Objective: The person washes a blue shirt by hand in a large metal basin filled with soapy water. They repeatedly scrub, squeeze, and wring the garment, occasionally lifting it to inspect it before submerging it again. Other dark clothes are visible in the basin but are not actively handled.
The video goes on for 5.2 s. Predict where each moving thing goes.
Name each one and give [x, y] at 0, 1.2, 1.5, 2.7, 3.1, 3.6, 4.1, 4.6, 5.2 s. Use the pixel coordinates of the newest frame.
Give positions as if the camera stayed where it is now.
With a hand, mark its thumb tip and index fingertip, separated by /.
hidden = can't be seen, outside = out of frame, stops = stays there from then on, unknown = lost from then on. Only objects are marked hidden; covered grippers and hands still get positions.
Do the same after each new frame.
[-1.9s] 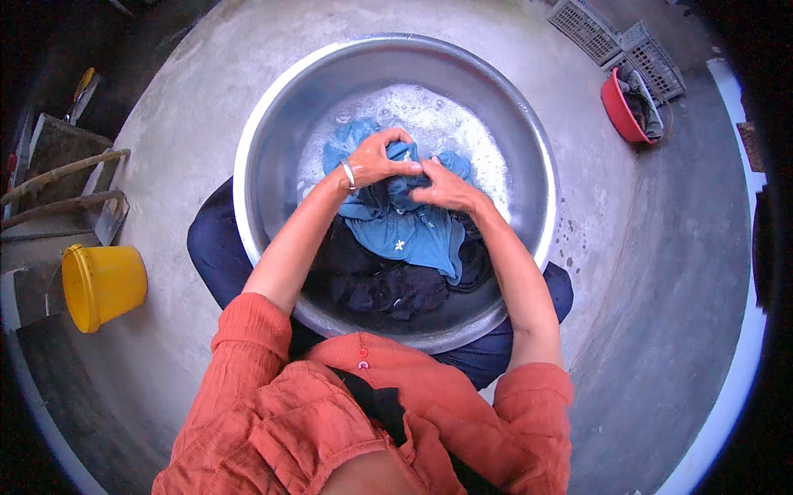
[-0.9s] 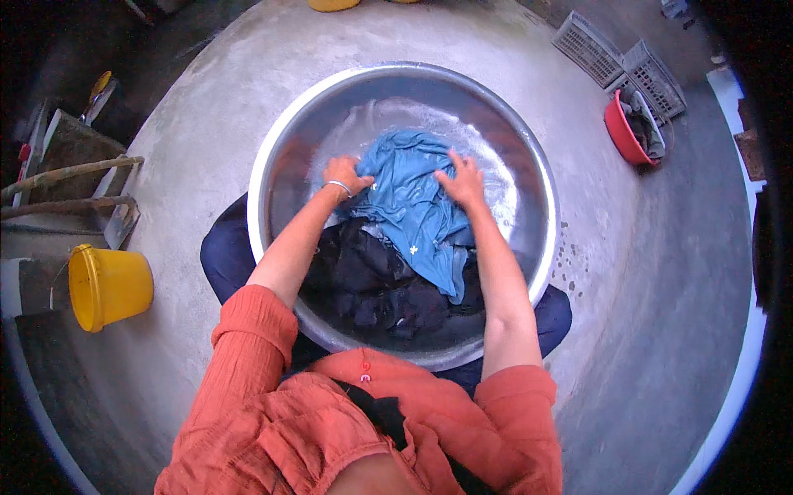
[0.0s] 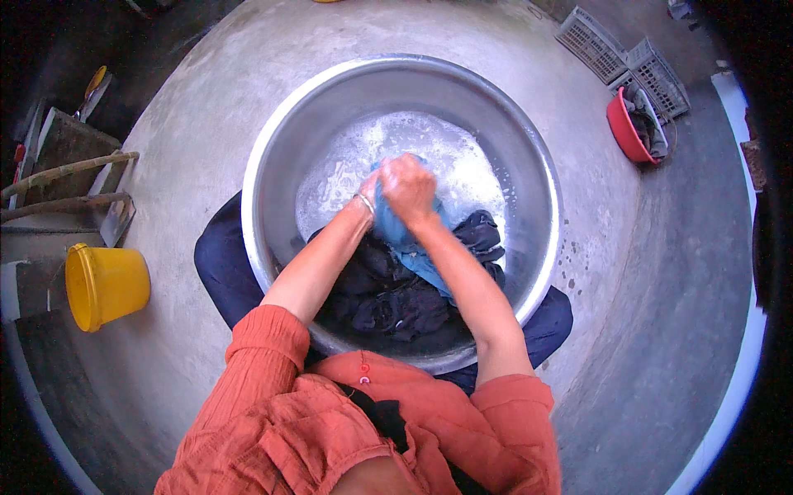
blue shirt: [403, 230] [413, 211] [421, 216] [423, 215] [410, 210] [402, 218] [394, 223] [404, 222] [375, 259]
left hand: [388, 159]/[398, 171] [379, 147]/[398, 158] [367, 155]/[386, 167] [404, 176]/[413, 192] [376, 240]/[366, 206] [381, 174]/[373, 177] [372, 142]/[385, 152] [397, 165]/[403, 169] [367, 159]/[385, 166]
right hand: [383, 171]/[392, 178] [425, 163]/[437, 151] [349, 198]/[358, 191] [452, 146]/[461, 156] [440, 129]/[449, 126] [420, 182]/[422, 168] [399, 173]/[406, 165] [446, 152]/[454, 155] [354, 191]/[361, 189]

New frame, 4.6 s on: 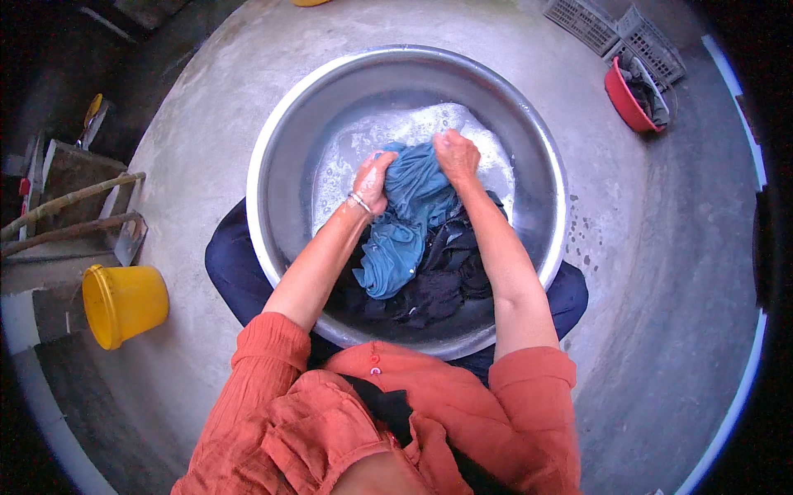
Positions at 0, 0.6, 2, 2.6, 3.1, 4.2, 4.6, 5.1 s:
blue shirt: [406, 210] [381, 249] [389, 231] [406, 197] [400, 203] [389, 233] [397, 209] [395, 209]
left hand: [392, 155]/[400, 159] [363, 153]/[381, 157] [363, 149]/[391, 155] [366, 185]/[343, 161] [369, 170]/[350, 140] [349, 137]/[378, 145] [368, 140]/[374, 143] [333, 135]/[362, 151]
right hand: [440, 136]/[449, 139] [352, 185]/[359, 181] [382, 173]/[390, 167] [459, 145]/[477, 133] [431, 145]/[448, 137] [363, 170]/[371, 155] [416, 132]/[429, 126] [331, 199]/[333, 183]

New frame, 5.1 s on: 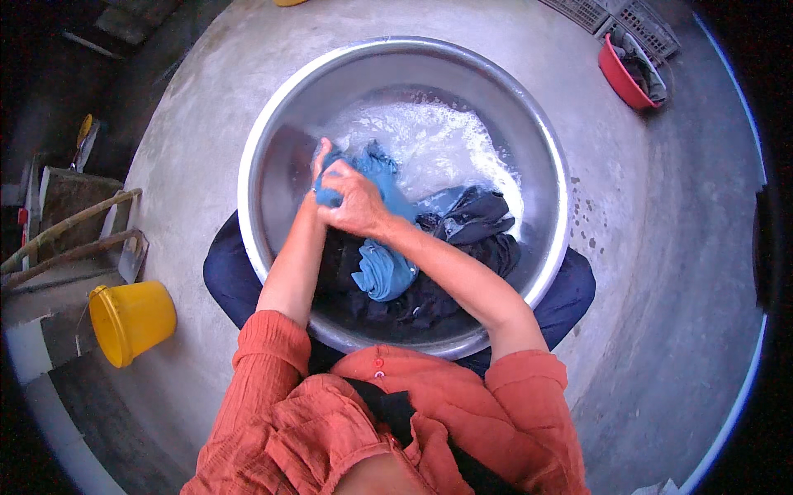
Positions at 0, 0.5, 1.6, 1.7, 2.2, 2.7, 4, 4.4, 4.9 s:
blue shirt: [389, 208] [394, 203] [390, 207] [396, 203] [396, 199] [387, 248] [403, 201] [387, 240] [397, 219]
left hand: [319, 137]/[351, 150] [335, 137]/[338, 148] [358, 171]/[347, 160] [354, 160]/[350, 163] [346, 156]/[335, 156] [354, 152]/[375, 158] [354, 136]/[373, 148] [352, 148]/[366, 149] [394, 141]/[395, 128]
right hand: [322, 204]/[323, 187] [409, 132]/[430, 115] [407, 155]/[417, 139] [415, 140]/[430, 130] [430, 138]/[449, 132] [342, 174]/[349, 169] [410, 142]/[419, 128] [349, 158]/[359, 155] [398, 126]/[393, 138]

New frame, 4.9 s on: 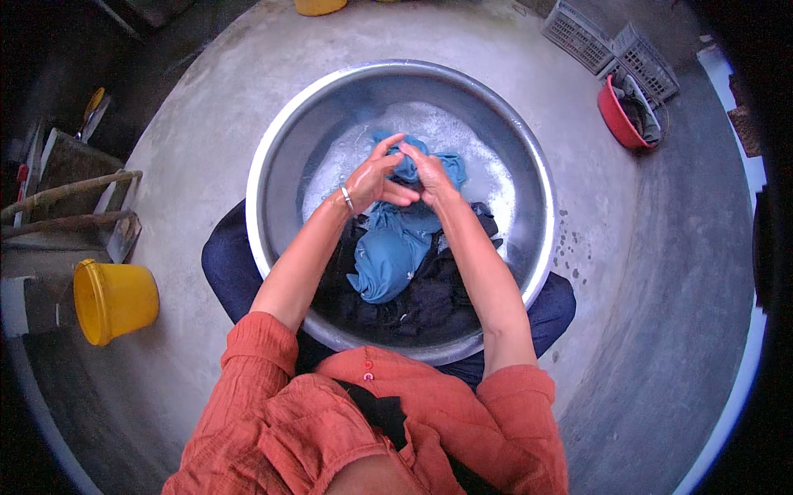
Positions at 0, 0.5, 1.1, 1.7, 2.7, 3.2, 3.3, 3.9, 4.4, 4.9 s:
blue shirt: [395, 229] [391, 178] [430, 217] [413, 232] [406, 225] [403, 248] [404, 232] [392, 260] [400, 215] [403, 209]
left hand: [402, 155]/[404, 144] [404, 233]/[401, 205] [425, 263]/[414, 248] [355, 170]/[333, 167] [353, 168]/[338, 169] [378, 154]/[396, 163] [370, 145]/[392, 153] [364, 166]/[380, 170] [355, 178]/[334, 183] [332, 166]/[348, 164]
right hand: [406, 143]/[400, 154] [406, 74]/[399, 71] [483, 174]/[500, 161] [454, 157]/[473, 155] [426, 156]/[449, 150] [386, 151]/[396, 154] [415, 142]/[425, 142] [346, 188]/[360, 177] [426, 189]/[450, 190] [457, 154]/[449, 142]

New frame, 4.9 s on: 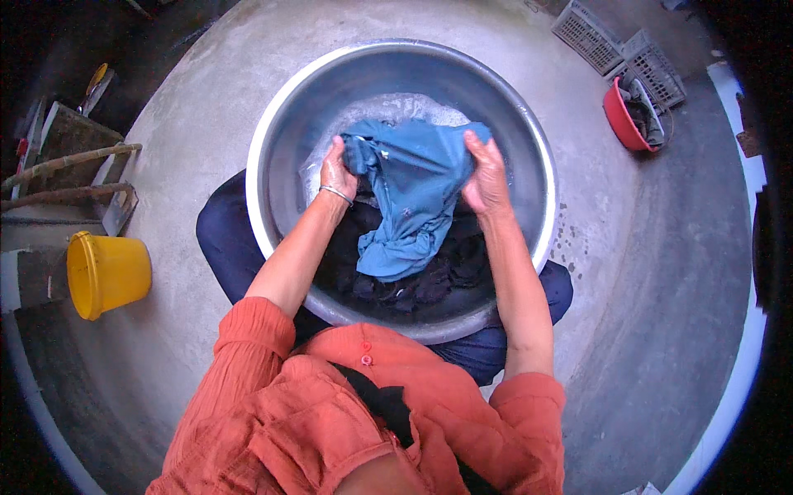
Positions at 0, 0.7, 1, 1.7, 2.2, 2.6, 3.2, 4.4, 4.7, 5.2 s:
blue shirt: [409, 186] [439, 184] [427, 200] [415, 217] [429, 206] [420, 203] [411, 209] [395, 222] [408, 199] [394, 221]
left hand: [340, 139]/[357, 140] [425, 220]/[433, 228] [368, 158]/[374, 156] [320, 228]/[320, 168] [323, 173]/[323, 166] [380, 153]/[361, 126] [392, 140]/[395, 146] [398, 148]/[414, 161] [390, 158]/[380, 140] [402, 146]/[416, 159]
right hand: [468, 134]/[461, 123] [502, 117]/[501, 96] [504, 154]/[500, 155] [514, 236]/[516, 218] [573, 152]/[571, 148] [472, 142]/[489, 127] [432, 150]/[443, 147] [401, 136]/[404, 141] [449, 144]/[466, 134] [404, 142]/[408, 144]

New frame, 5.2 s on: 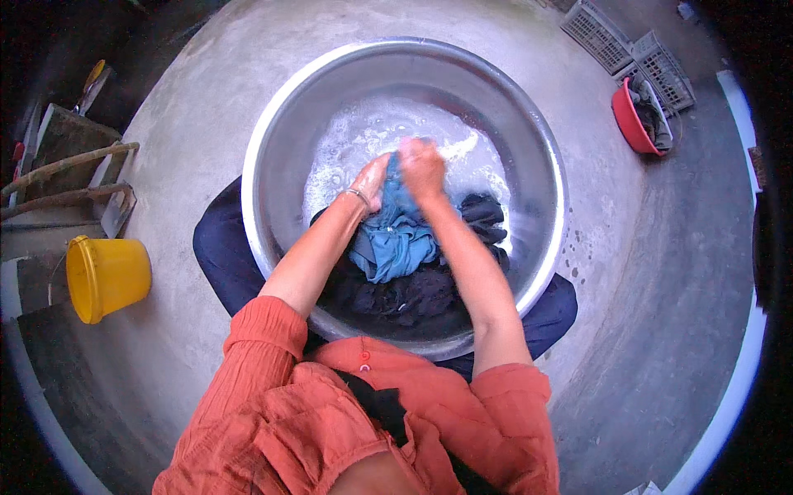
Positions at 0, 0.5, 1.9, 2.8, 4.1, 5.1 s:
blue shirt: [393, 230] [391, 230] [407, 202] [408, 202] [395, 234] [411, 207]
left hand: [400, 152]/[415, 165] [371, 143]/[382, 147] [354, 138]/[376, 148] [361, 136]/[384, 145] [386, 145]/[399, 153] [389, 136]/[390, 141]
right hand: [402, 147]/[406, 148] [374, 171]/[383, 165] [453, 139]/[475, 132] [441, 143]/[464, 135] [379, 155]/[388, 158] [443, 134]/[456, 134]

